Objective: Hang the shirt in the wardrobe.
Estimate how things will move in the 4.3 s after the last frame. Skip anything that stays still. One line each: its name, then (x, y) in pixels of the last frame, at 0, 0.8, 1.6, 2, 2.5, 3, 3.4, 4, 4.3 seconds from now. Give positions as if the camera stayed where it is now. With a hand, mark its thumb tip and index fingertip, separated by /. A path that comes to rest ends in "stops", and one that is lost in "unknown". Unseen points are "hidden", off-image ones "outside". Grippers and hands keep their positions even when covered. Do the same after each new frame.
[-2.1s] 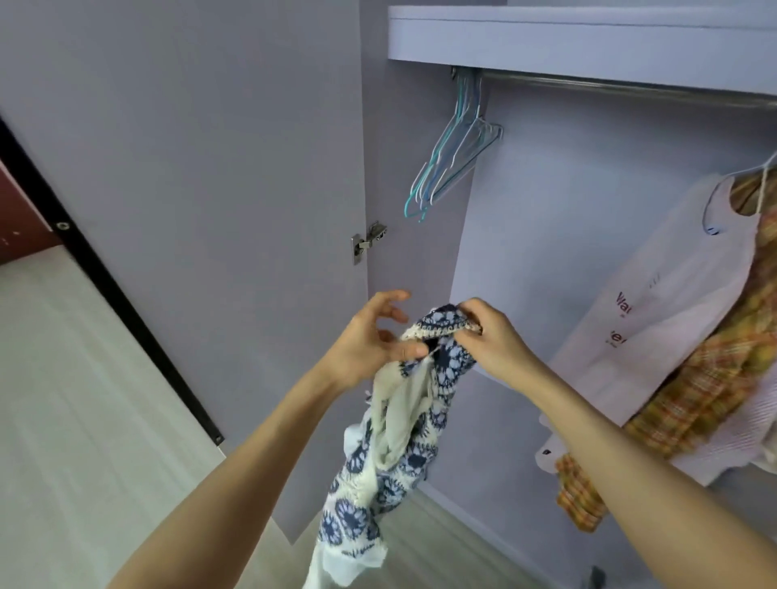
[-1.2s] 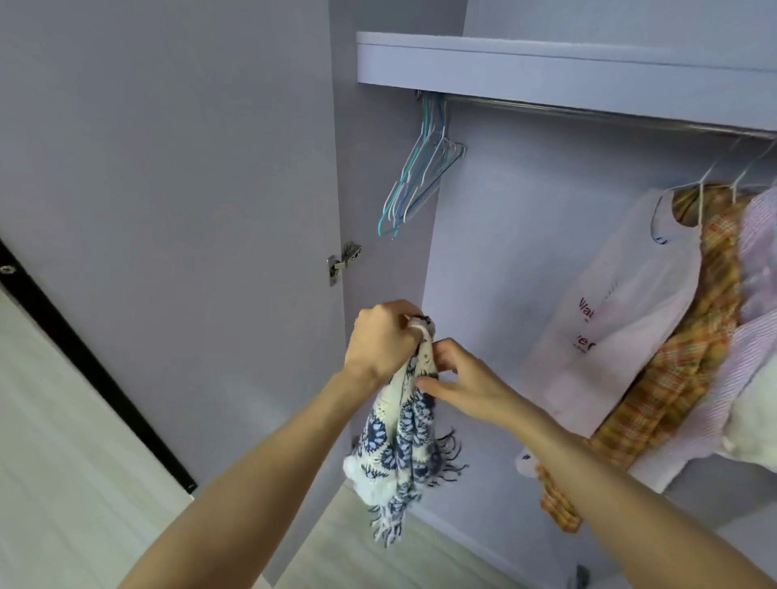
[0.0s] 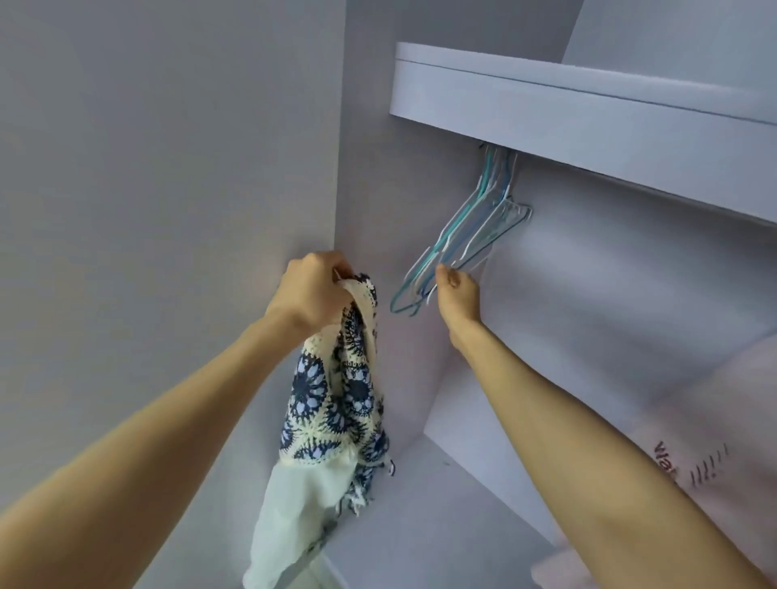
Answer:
blue and white crochet cardigan: (328, 419) (327, 490) outside outside outside outside outside outside outside
white wire hanger: (483, 237) (531, 281) outside (437, 580) (541, 577) outside outside outside outside
left hand: (327, 288)/(350, 275) (356, 345)/(368, 340) (406, 571)/outside (336, 557)/(367, 545) (236, 549)/(250, 538) (213, 500)/(235, 478) outside/(336, 523) outside/(308, 544) outside
right hand: (438, 267)/(435, 284) (506, 318)/(492, 314) outside outside (535, 566)/(500, 562) outside outside outside outside

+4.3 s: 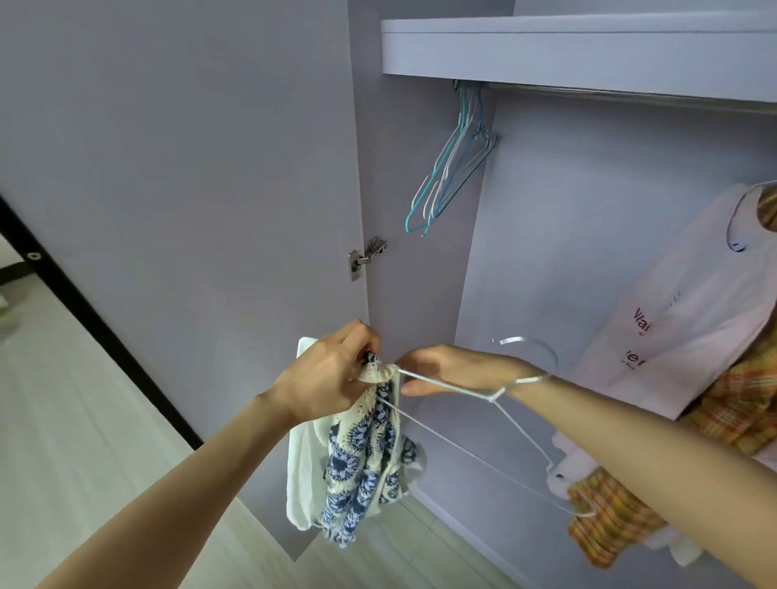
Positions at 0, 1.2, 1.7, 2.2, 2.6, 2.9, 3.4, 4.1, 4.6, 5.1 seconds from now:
blue and white crochet cardigan: (354, 455) (393, 396) (405, 394) (391, 391) (383, 386) (398, 421) (427, 424) (470, 393) (483, 417) (491, 387)
white wire hanger: (467, 415) (421, 343) (414, 335) (410, 308) (430, 318) (424, 332) (463, 331) (525, 309) (516, 335) (535, 294)
left hand: (371, 374)/(372, 352) (316, 344)/(314, 336) (319, 349)/(318, 343) (328, 326)/(324, 320) (335, 324)/(334, 315) (328, 331)/(331, 328) (337, 330)/(335, 315) (405, 401)/(392, 391) (433, 312)/(430, 314) (471, 268)/(474, 240)
right hand: (398, 389)/(389, 377) (558, 331)/(548, 315) (524, 281)/(528, 277) (466, 409)/(469, 417) (427, 306)/(411, 303) (424, 310)/(420, 320) (465, 303)/(456, 316) (532, 279)/(525, 291) (566, 327)/(551, 294) (632, 360)/(637, 381)

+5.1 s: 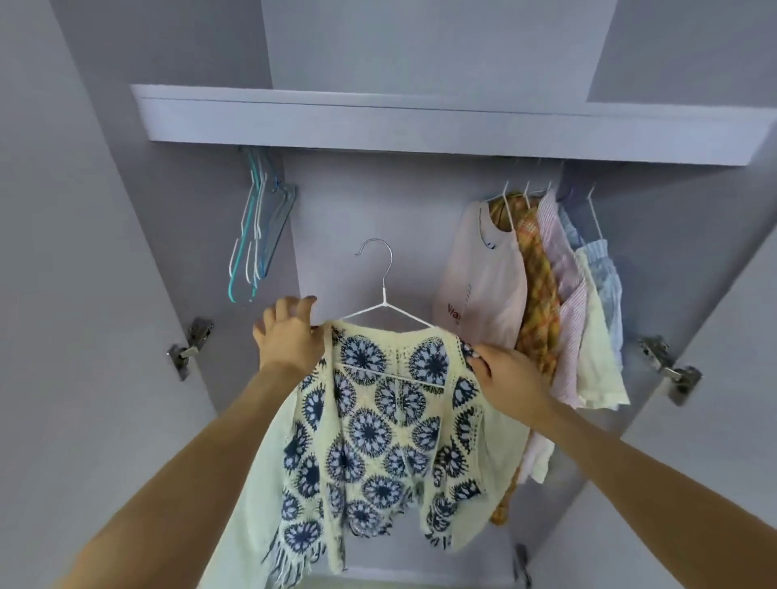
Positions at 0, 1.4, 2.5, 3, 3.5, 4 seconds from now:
blue and white crochet cardigan: (379, 431) (449, 318) hidden hidden hidden hidden
white wire hanger: (384, 328) (478, 210) hidden hidden hidden hidden
left hand: (318, 323)/(310, 295) (397, 232)/(398, 174) unknown
right hand: (471, 355)/(480, 370) (475, 271)/(489, 244) unknown

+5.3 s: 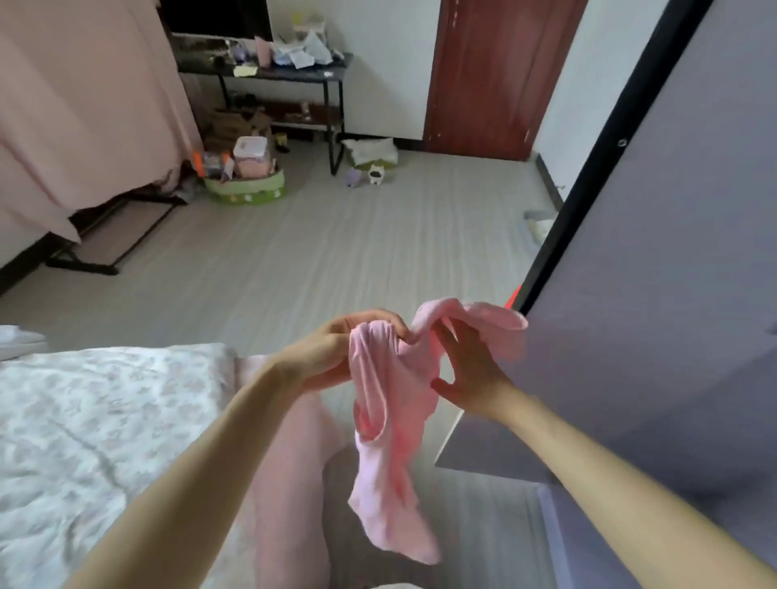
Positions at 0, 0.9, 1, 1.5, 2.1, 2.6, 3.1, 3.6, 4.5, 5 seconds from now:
pink sleeveless top: (398, 413) (399, 406) (404, 403) (432, 395) (552, 465) outside outside outside (632, 464) (633, 461)
left hand: (388, 350)/(412, 341) (356, 332)/(358, 322) (360, 315)/(353, 314) (404, 294)/(411, 290) (503, 346)/(489, 343) outside outside outside (737, 378)/(752, 388) (721, 336)/(746, 343)
right hand: (428, 374)/(430, 308) (437, 359)/(452, 359) (446, 361)/(451, 360) (574, 401)/(544, 390) (769, 492)/outside outside outside outside outside outside

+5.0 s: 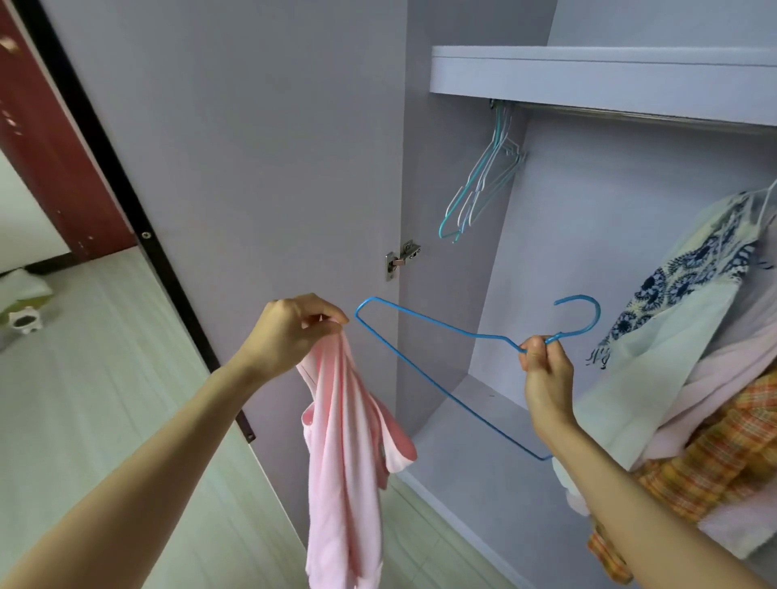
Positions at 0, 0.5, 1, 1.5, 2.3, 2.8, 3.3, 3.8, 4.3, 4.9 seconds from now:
pink sleeveless top: (346, 455) (369, 421) (372, 472) (355, 482) (306, 475) (307, 505) (306, 468) (320, 468) (340, 485) (364, 435)
blue wire hanger: (486, 364) (466, 344) (440, 361) (441, 353) (390, 363) (380, 375) (370, 359) (381, 254) (326, 365) (338, 352)
left hand: (331, 326)/(345, 321) (335, 315)/(350, 311) (353, 341)/(368, 335) (303, 343)/(318, 339) (302, 345)/(316, 339) (283, 343)/(297, 339) (290, 342)/(298, 352) (271, 301)/(289, 310) (228, 387)/(245, 391) (241, 375)/(257, 378)
right hand: (533, 342)/(523, 356) (508, 314)/(498, 326) (464, 321)/(458, 337) (478, 315)/(471, 330) (406, 325)/(400, 339) (402, 338)/(394, 353) (391, 322)/(389, 305) (348, 426)/(354, 403) (444, 373)/(442, 372) (463, 339)/(454, 329)

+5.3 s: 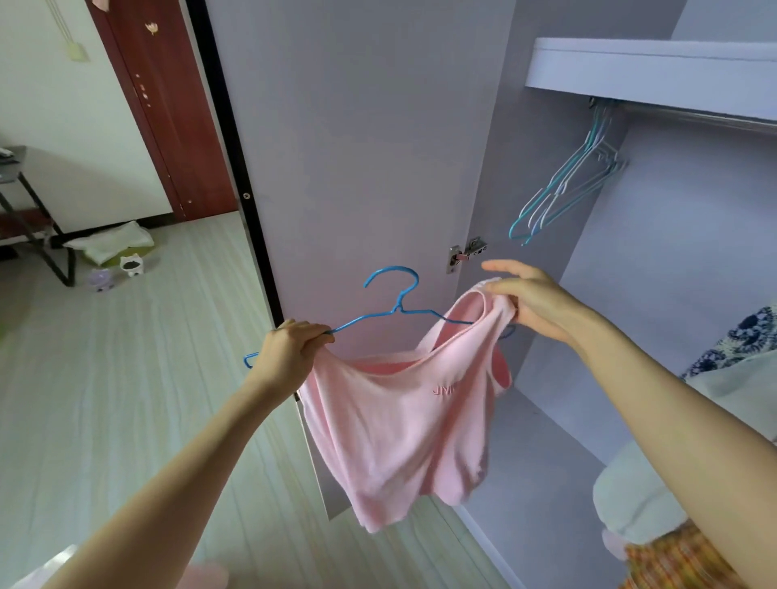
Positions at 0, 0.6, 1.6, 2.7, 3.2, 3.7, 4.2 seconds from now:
pink sleeveless top: (407, 419) (435, 433) (581, 396) (677, 348) (695, 322) (685, 354) (701, 325)
blue wire hanger: (395, 330) (461, 320) (665, 296) (773, 243) outside outside outside
left hand: (320, 333)/(329, 336) (389, 306)/(396, 303) (544, 253)/(560, 248) (724, 177)/outside (719, 179)/(765, 103) (689, 211)/(748, 141) (536, 323)/(548, 297)
right hand: (485, 292)/(475, 268) (558, 344)/(564, 360) (756, 390)/(739, 368) outside outside outside (599, 361)/(588, 352)

